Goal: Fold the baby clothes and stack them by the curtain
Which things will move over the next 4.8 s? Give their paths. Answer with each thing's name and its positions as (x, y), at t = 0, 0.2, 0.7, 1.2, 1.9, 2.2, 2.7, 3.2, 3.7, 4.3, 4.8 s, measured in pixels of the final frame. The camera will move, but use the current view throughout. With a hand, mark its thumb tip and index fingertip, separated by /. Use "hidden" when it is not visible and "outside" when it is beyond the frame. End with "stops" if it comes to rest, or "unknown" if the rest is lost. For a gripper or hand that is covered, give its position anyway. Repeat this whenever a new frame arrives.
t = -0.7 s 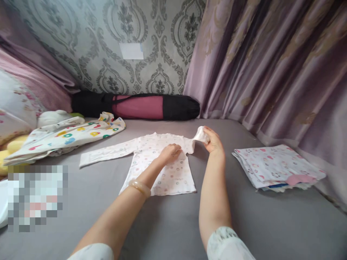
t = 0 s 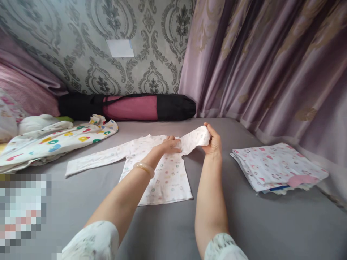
left hand: (181, 151)/(181, 142) (182, 153)/(181, 140) (184, 155)/(182, 139) (150, 140)/(150, 142) (149, 149)/(149, 141) (142, 143)/(146, 139) (139, 147)/(144, 141) (139, 147)/(143, 142) (140, 149)/(144, 143) (142, 150)/(146, 148) (137, 148)/(141, 144)
right hand: (207, 124)/(204, 125) (206, 121)/(202, 122) (195, 122)/(193, 124) (164, 133)/(168, 127) (162, 136)/(164, 135) (182, 133)/(180, 132) (164, 146)/(169, 139) (165, 146)/(174, 140) (169, 145)/(178, 140) (164, 144)/(170, 137) (157, 143)/(162, 136)

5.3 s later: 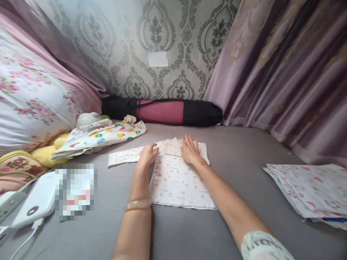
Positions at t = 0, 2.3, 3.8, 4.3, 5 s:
left hand: (157, 149)/(157, 146) (115, 140)/(114, 139) (153, 141)/(154, 137) (161, 154)/(163, 144) (172, 147)/(174, 141)
right hand: (180, 148)/(182, 139) (158, 150)/(161, 143) (184, 146)/(182, 143) unknown

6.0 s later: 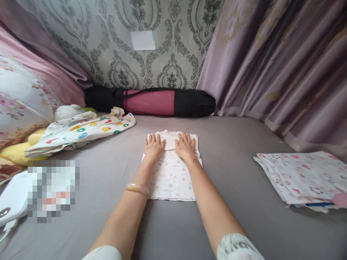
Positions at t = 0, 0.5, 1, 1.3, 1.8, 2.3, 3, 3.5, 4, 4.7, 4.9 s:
left hand: (164, 141)/(158, 135) (161, 140)/(156, 135) (161, 139)/(158, 135) (160, 144)/(159, 143) (150, 138)/(150, 134) (139, 137)/(143, 133) (146, 136)/(148, 132) (157, 141)/(155, 140) (155, 155)/(148, 141) (144, 199)/(146, 197) (143, 197)/(144, 200)
right hand: (177, 140)/(180, 134) (186, 138)/(191, 134) (180, 136)/(185, 131) (172, 138)/(179, 133) (159, 138)/(163, 131) (151, 139)/(155, 132) (158, 137)/(161, 129) (194, 164)/(190, 155) (204, 180)/(196, 171) (210, 201)/(201, 201) (212, 201)/(200, 200)

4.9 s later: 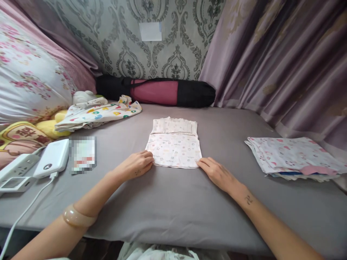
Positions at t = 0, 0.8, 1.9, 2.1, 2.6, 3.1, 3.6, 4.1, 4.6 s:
white patterned long-sleeve baby shirt: (174, 144) (174, 142) (176, 144) (176, 142) (177, 138) stops
left hand: (152, 162)/(152, 166) (141, 159)/(154, 155) (151, 141)/(151, 142) (154, 134)/(152, 136) (154, 126)/(155, 127) (156, 127)/(155, 126) (156, 128)/(155, 128) (168, 130)/(166, 125) (175, 136)/(173, 129)
right hand: (206, 168)/(197, 168) (205, 158)/(194, 155) (206, 145)/(203, 146) (201, 137)/(200, 138) (200, 129)/(200, 131) (200, 129)/(201, 131) (200, 130)/(201, 132) (191, 128)/(191, 124) (177, 138)/(175, 130)

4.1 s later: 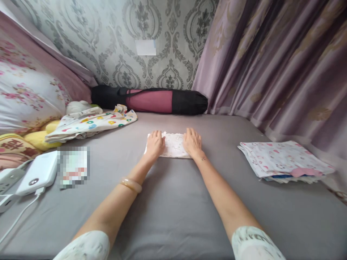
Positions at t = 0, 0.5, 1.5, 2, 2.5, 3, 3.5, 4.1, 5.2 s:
left hand: (163, 138)/(161, 133) (170, 144)/(168, 137) (160, 141)/(154, 136) (159, 140)/(153, 135) (160, 142)/(156, 137) (159, 141)/(156, 135) (151, 135)/(151, 132) (140, 135)/(144, 132) (138, 135)/(142, 133)
right hand: (185, 135)/(186, 131) (172, 145)/(170, 137) (181, 141)/(187, 136) (183, 140)/(189, 135) unknown

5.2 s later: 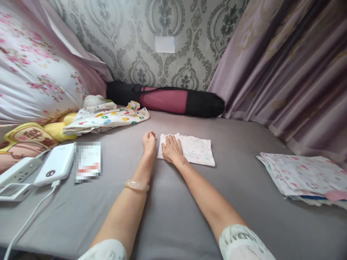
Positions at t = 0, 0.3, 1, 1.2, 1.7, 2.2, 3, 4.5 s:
left hand: (151, 134)/(154, 132) (149, 134)/(153, 131) (151, 132)/(154, 130) (152, 133)/(156, 131) (155, 132)/(159, 131) (158, 133)/(161, 132) (166, 134)/(168, 133) (170, 137)/(169, 138)
right hand: (163, 143)/(167, 136) (160, 141)/(163, 134) (160, 142)/(162, 135) (161, 145)/(162, 137) (172, 145)/(173, 137) (180, 144)/(180, 137) (189, 147)/(189, 139) (208, 143)/(203, 140)

